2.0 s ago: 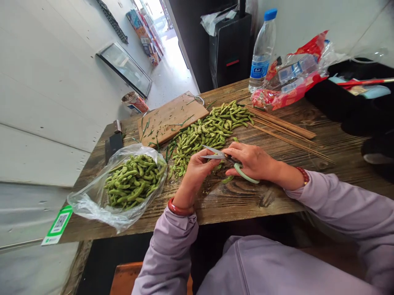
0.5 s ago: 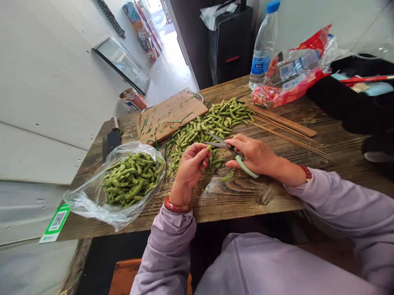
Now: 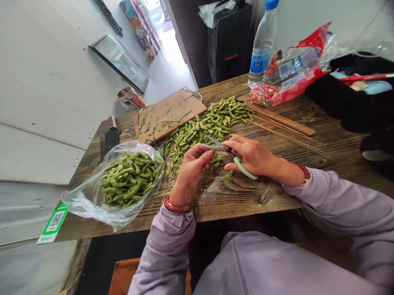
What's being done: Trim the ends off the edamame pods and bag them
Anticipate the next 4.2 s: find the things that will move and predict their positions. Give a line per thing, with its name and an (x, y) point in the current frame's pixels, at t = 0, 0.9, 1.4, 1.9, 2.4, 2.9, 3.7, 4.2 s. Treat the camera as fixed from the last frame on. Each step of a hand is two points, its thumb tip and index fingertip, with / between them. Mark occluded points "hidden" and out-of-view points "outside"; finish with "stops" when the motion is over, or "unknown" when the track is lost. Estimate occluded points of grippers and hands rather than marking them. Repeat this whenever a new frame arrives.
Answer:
left hand: (215, 151)/(211, 152) (201, 143)/(198, 147) (201, 145)/(199, 149) (209, 153)/(211, 151) (210, 151)/(209, 149) (219, 155)/(221, 152) (215, 157)/(215, 159) (206, 149)/(204, 150)
right hand: (224, 168)/(220, 147) (226, 162)/(225, 148) (228, 162)/(225, 148) (228, 163)/(224, 149) (226, 164)/(223, 147) (226, 170)/(221, 151) (227, 169)/(222, 155) (226, 166)/(222, 147)

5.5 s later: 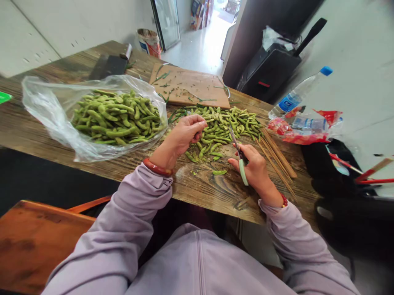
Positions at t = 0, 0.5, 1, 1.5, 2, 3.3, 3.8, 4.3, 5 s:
small handful of edamame pods: hidden hidden hidden (215, 131) (214, 135) hidden hidden (210, 136) (212, 139)
left hand: (208, 126)/(204, 127) (208, 142)/(207, 143) (207, 143)/(210, 143) (219, 140)/(222, 136) (222, 140)/(218, 139) (227, 149)/(226, 150) (223, 150)/(224, 151) (224, 138)/(217, 137) (226, 144)/(221, 142)

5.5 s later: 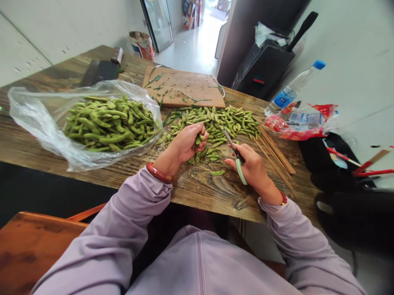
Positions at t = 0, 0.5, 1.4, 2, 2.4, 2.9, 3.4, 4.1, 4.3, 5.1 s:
small handful of edamame pods: hidden hidden (216, 140) (218, 141) hidden hidden hidden (219, 141) (205, 141) (208, 150)
left hand: (209, 126)/(203, 133) (214, 150)/(211, 151) (221, 144)/(218, 141) (223, 147)/(219, 144) (225, 147)/(223, 148) (226, 150)/(223, 149) unknown

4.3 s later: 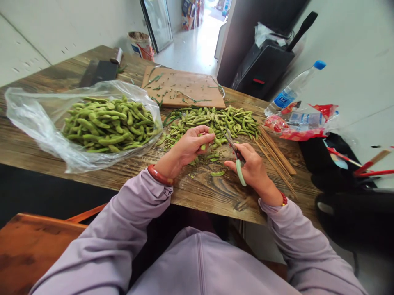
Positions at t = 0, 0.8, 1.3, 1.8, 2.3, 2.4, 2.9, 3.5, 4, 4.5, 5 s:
small handful of edamame pods: (206, 142) (209, 151) (202, 137) hidden hidden hidden hidden hidden hidden hidden hidden
small handful of edamame pods: hidden hidden hidden hidden hidden (203, 138) (201, 134) (203, 134) (206, 137) (208, 139) (210, 142)
left hand: (220, 138)/(212, 138) (227, 143)/(217, 144) (210, 123)/(205, 132) (204, 139)/(200, 135) (203, 148)/(200, 150) (208, 144)/(206, 145) (218, 140)/(214, 141) (220, 140)/(216, 142) (222, 145)/(215, 144) unknown

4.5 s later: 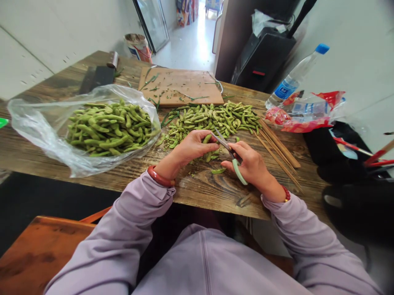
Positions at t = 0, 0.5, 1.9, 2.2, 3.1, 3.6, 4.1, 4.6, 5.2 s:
scissors with pale green handles: (231, 152) (230, 152) (232, 149) (233, 148) (233, 149) (238, 145) stops
small handful of edamame pods: (205, 137) (207, 140) (196, 133) (198, 135) (204, 137) (198, 141) hidden hidden hidden
right hand: (221, 163)/(224, 147) (222, 162)/(224, 148) (224, 159)/(226, 145) (223, 159)/(226, 143) (224, 158)/(226, 145) (227, 155)/(230, 142) stops

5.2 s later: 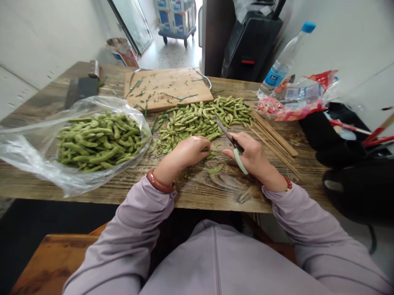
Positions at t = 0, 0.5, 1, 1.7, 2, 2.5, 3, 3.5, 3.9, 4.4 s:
left hand: (208, 154)/(208, 156) (213, 140)/(213, 138) (207, 137)/(209, 139) (212, 136)/(210, 137) (213, 134)/(211, 132) (212, 133)/(207, 133) (214, 134)/(210, 132) (219, 142)/(216, 142) (222, 144)/(220, 143) (222, 144)/(219, 144)
right hand: (223, 151)/(224, 137) (224, 150)/(225, 136) (224, 151)/(225, 137) (223, 152)/(224, 139) (222, 152)/(223, 139) (222, 152)/(223, 139) (222, 153)/(223, 139) (221, 156)/(221, 140) (220, 158)/(221, 139) (220, 159)/(220, 142)

